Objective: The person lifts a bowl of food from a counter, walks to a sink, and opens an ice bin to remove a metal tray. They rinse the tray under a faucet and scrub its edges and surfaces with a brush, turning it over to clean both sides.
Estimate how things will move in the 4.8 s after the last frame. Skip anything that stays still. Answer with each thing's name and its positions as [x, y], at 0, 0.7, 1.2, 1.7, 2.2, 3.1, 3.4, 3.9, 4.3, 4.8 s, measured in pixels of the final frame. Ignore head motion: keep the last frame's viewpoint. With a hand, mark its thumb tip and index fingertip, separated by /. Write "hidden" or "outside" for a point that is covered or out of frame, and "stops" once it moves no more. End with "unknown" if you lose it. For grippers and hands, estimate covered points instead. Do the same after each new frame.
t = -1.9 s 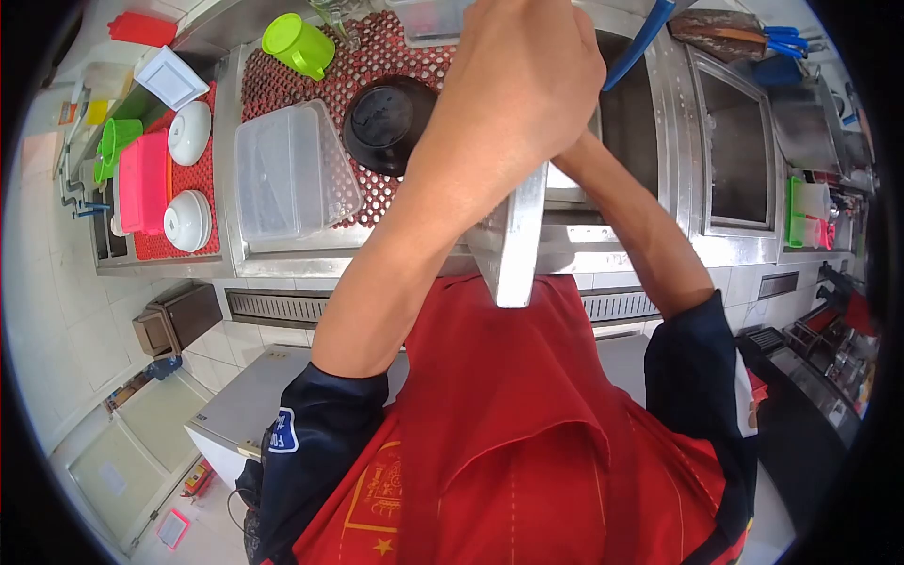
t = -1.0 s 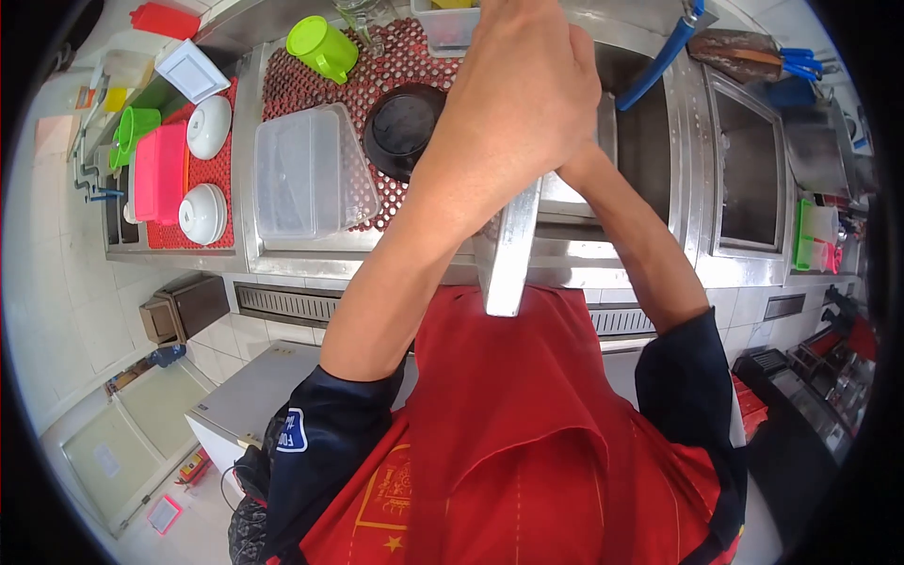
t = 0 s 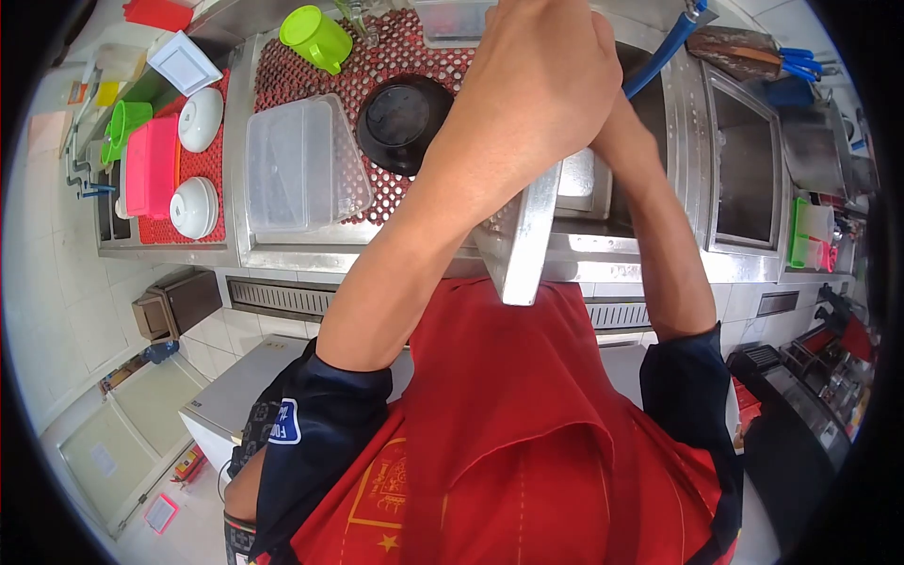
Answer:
shallow metal tray: [523, 229] [493, 221] [494, 222] [482, 217] [446, 186] [470, 177] [496, 154] [483, 148] stops
blue and white toothbrush: hidden hidden hidden hidden [516, 100] [494, 147] [479, 138] [482, 131] [473, 135] [473, 127]
left hand: [581, 11]/outside outside outside outside outside outside outside outside outside [451, 5]/outside
right hand: [548, 93]/[543, 84] [536, 71]/[540, 67] [525, 85]/[532, 75] [516, 85]/[524, 70] [508, 95]/[512, 84] [495, 179]/[500, 162] [483, 182]/[486, 181] [474, 175]/[476, 165] [475, 166]/[485, 138] [472, 163]/[480, 140]

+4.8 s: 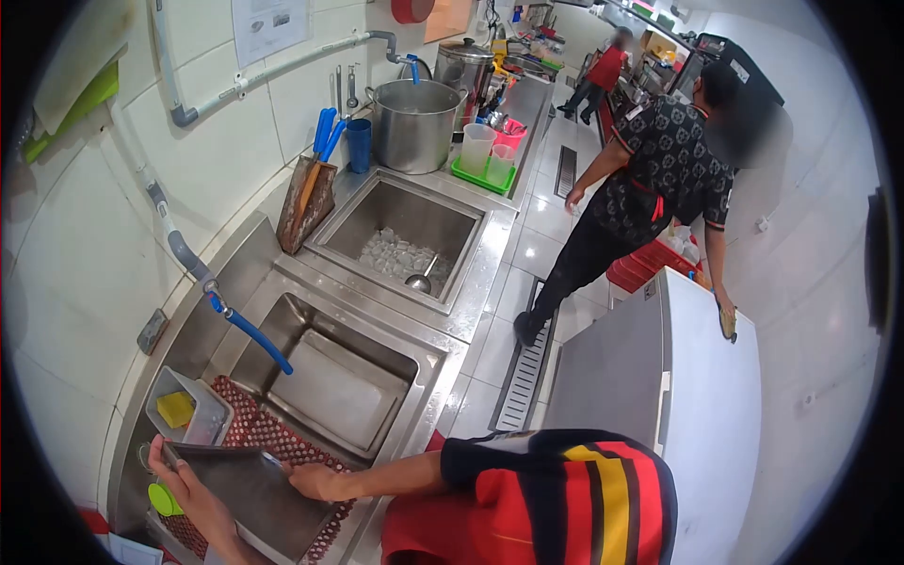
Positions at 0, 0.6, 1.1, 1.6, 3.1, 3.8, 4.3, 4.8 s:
shallow metal tray: [251, 497] [262, 504] [261, 505] [261, 505] [233, 526] [200, 485] [182, 478] [214, 523]
blue and white toothbrush: [275, 463] [277, 464] [277, 465] [288, 473] [323, 486] [333, 500] [341, 496] [205, 423]
right hand: [299, 479]/[287, 464] [302, 480]/[300, 475] [300, 479]/[297, 473] [304, 476]/[303, 473] [342, 481]/[335, 477] [342, 487]/[343, 486] [356, 487]/[351, 491] [225, 411]/[214, 410]

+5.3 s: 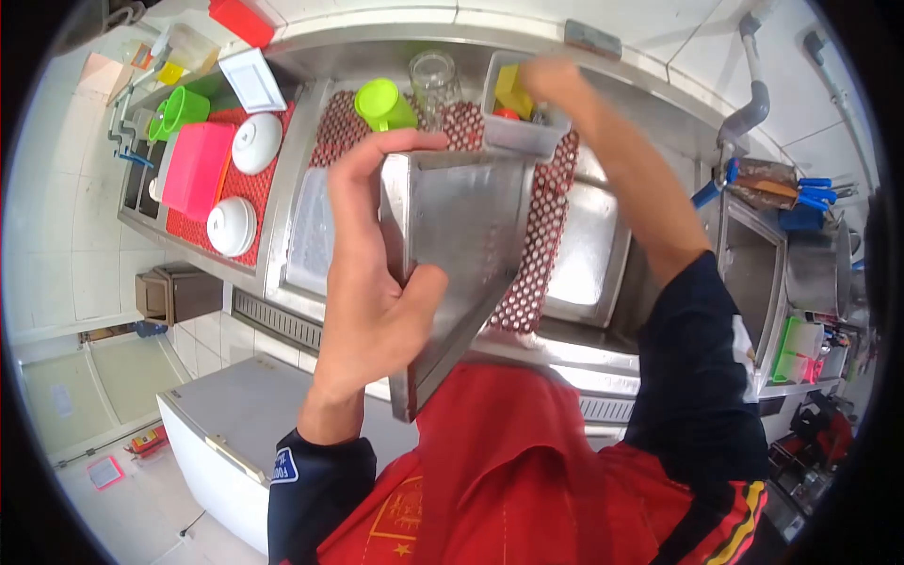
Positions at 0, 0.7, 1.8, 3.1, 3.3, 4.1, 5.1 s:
shallow metal tray: [459, 254] [480, 319] [454, 339] [546, 215] [515, 222] [533, 268] [539, 292]
blue and white toothbrush: [557, 254] [509, 348] [464, 411] [614, 176] [584, 172] [595, 91] hidden
left hand: [420, 266]/[414, 140] [426, 375]/[407, 348] [430, 387]/[382, 371] [478, 330]/[454, 275] [486, 327]/[463, 282] [505, 355]/[518, 258] [574, 252]/[597, 158]
right hand: [536, 86]/[538, 85] [548, 365]/[533, 351] [516, 421]/[502, 410] [591, 191]/[595, 170] [570, 190]/[575, 173] [614, 126]/[610, 103] [569, 284]/[563, 262]

